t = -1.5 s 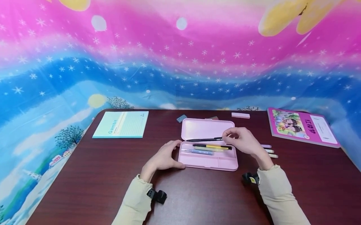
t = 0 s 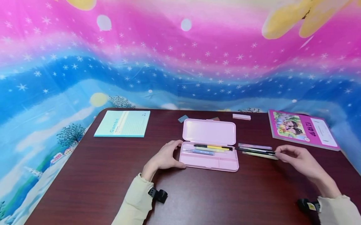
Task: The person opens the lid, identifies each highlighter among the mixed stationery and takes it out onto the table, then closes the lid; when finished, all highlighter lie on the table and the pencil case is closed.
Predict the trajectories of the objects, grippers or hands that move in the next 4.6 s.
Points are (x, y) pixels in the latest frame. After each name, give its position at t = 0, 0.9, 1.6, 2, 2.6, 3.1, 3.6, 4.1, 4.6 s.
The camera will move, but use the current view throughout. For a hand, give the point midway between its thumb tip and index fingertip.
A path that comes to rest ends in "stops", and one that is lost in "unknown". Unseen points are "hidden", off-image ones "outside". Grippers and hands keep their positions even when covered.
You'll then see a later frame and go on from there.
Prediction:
right hand: (273, 153) (277, 158) (276, 156) (278, 143) (232, 140) (213, 138) (209, 146) (208, 153) (208, 155)

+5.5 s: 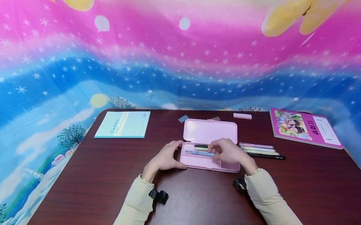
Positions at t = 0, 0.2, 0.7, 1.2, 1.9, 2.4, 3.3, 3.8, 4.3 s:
light blue pen: (200, 153) (200, 151) (201, 148) (204, 139) (229, 137) (252, 146) (265, 158) stops
right hand: (208, 155) (208, 151) (208, 146) (215, 138) (241, 138) (265, 149) (280, 159) (278, 161) (277, 161)

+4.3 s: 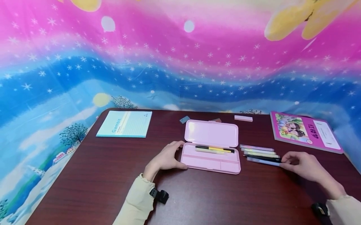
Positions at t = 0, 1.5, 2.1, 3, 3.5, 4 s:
right hand: (277, 163) (217, 137) (215, 146) (221, 156) (221, 156) (221, 152)

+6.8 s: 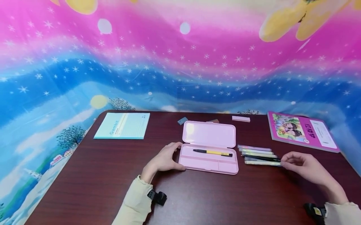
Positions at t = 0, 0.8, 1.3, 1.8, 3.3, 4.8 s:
yellow pen with black grip: (213, 153) (213, 153) (213, 153) (213, 153) (213, 154) (213, 145)
right hand: (278, 162) (278, 166) (262, 145) (228, 138) (223, 157) (223, 143)

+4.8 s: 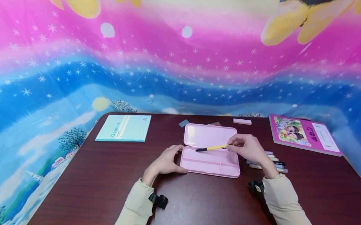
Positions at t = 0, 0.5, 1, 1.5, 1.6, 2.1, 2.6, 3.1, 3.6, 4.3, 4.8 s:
yellow pen with black grip: (215, 148) (219, 143) (227, 139) (251, 149) (255, 150) (270, 164) (270, 167) (270, 172) (269, 173) (271, 177) (271, 177)
right hand: (225, 146) (231, 138) (244, 136) (268, 145) (272, 147) (286, 160) (288, 164) (287, 172) (287, 172) (255, 141) (234, 133)

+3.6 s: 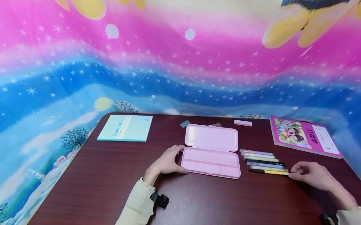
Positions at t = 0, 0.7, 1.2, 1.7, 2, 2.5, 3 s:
left hand: (184, 160) (184, 160) (184, 160) (185, 159) (184, 160) (182, 152) (184, 159)
right hand: (287, 173) (256, 142) (235, 134) (237, 134) (238, 141) (234, 161) (231, 163)

